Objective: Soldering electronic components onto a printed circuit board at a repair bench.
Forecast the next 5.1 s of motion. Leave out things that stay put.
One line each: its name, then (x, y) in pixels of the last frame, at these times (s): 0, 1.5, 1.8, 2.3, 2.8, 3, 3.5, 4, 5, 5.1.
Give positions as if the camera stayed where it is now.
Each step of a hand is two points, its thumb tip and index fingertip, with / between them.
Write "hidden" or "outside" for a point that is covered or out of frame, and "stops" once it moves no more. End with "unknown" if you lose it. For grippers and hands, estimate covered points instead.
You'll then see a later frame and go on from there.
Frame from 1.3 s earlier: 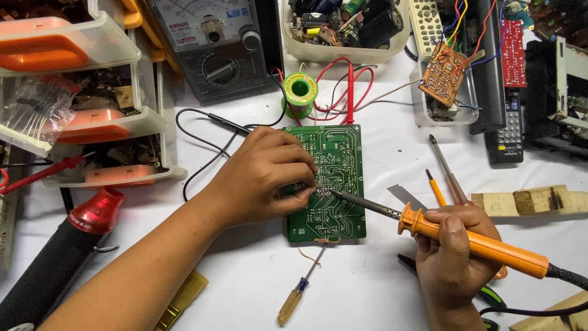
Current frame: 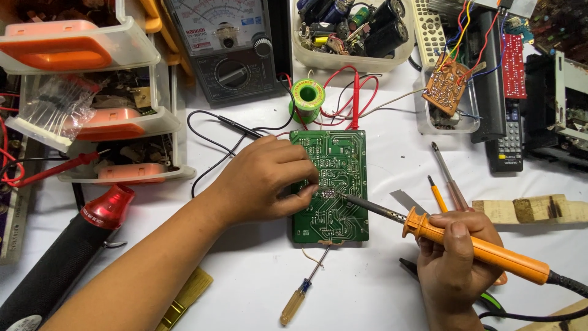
thin piece of solder wire: (322, 188) (324, 190) (324, 190) (321, 185) (322, 190) (323, 190) (323, 191) (325, 169) (320, 190) (320, 190)
left hand: (314, 185)/(309, 182) (315, 187)/(310, 187) (316, 186)/(309, 185) (311, 182)/(306, 181) (313, 187)/(307, 188) (312, 186)/(307, 187) (317, 185)/(306, 186) (316, 168)/(314, 164) (309, 186)/(306, 187) (310, 187)/(307, 186)

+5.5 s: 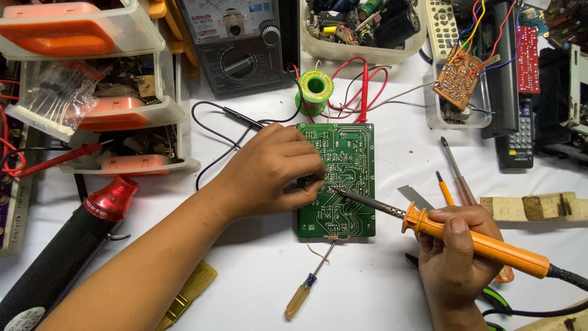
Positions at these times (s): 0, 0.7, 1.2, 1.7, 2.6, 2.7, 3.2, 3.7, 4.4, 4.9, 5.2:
orange soldering iron: (432, 227) (436, 228) (431, 228) (428, 228) (428, 227) (428, 227) (432, 227) (449, 226) (454, 227) (448, 229) (446, 229)
thin piece of solder wire: (327, 184) (324, 177) (325, 183) (325, 184) (324, 168) (324, 160) (327, 159) (327, 170) (329, 179) (334, 184) (335, 186)
left hand: (316, 179)/(313, 180) (313, 176)/(309, 172) (312, 182)/(310, 179) (314, 182)/(310, 179) (317, 167)/(310, 166) (316, 158)/(309, 162) (322, 158)/(315, 160) (319, 168)/(316, 167) (321, 177)/(312, 175) (326, 183)/(321, 182) (327, 184)/(322, 183)
right hand: (454, 221)/(438, 223) (460, 221)/(442, 225) (455, 222)/(434, 222) (451, 220)/(433, 221) (449, 221)/(433, 221) (449, 221)/(434, 222) (456, 222)/(437, 222) (477, 221)/(453, 225) (480, 218)/(458, 224) (473, 223)/(449, 224) (470, 222)/(450, 224)

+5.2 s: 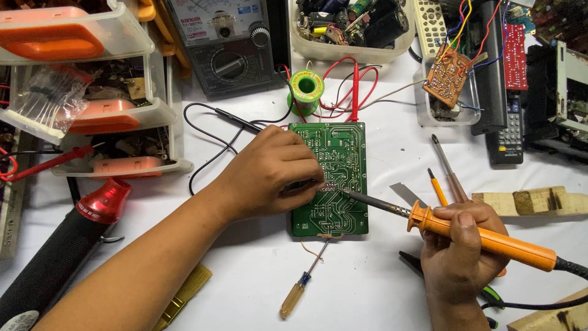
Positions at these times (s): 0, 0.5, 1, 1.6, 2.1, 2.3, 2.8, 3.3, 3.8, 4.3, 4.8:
thin piece of solder wire: (327, 184) (328, 187) (328, 187) (326, 173) (325, 172) (323, 176) (324, 180) (325, 180) (325, 185) stops

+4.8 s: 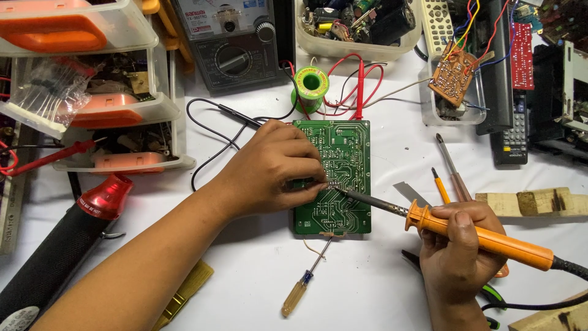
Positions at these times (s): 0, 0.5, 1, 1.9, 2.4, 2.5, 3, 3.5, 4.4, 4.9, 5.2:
thin piece of solder wire: (331, 186) (331, 186) (331, 165) (324, 164) (321, 166) (322, 166) (321, 167) (321, 169) (322, 169) (323, 180) (325, 183)
left hand: (327, 186)/(318, 181) (328, 187)/(319, 184) (325, 162)/(318, 162) (315, 163)/(316, 163) (312, 166)/(313, 166) (311, 166)/(312, 165) (311, 167)/(313, 166) (311, 168)/(310, 168) (312, 168)/(311, 169) (311, 177)/(312, 178) (315, 181)/(314, 181)

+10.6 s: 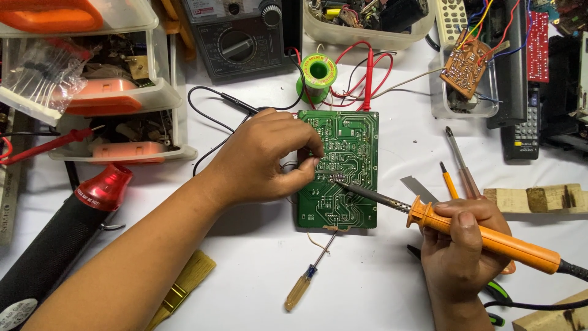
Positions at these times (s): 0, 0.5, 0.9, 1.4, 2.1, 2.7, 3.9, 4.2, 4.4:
thin piece of solder wire: (322, 159) (322, 162) (323, 172) (322, 179) (323, 178) (324, 179) (321, 167) (321, 165) (321, 158)
left hand: (309, 161)/(313, 158) (310, 163)/(314, 160) (312, 172)/(313, 170) (309, 179)/(310, 176) (310, 178)/(310, 177) (311, 179)/(312, 178) (310, 167)/(312, 163) (309, 166)/(310, 162) (311, 159)/(308, 157)
right hand: (462, 215)/(441, 217) (473, 219)/(451, 220) (468, 219)/(445, 218) (462, 218)/(440, 219) (457, 215)/(435, 216) (457, 215)/(436, 217) (458, 216)/(436, 217) (465, 219)/(444, 220) (478, 222)/(456, 221)

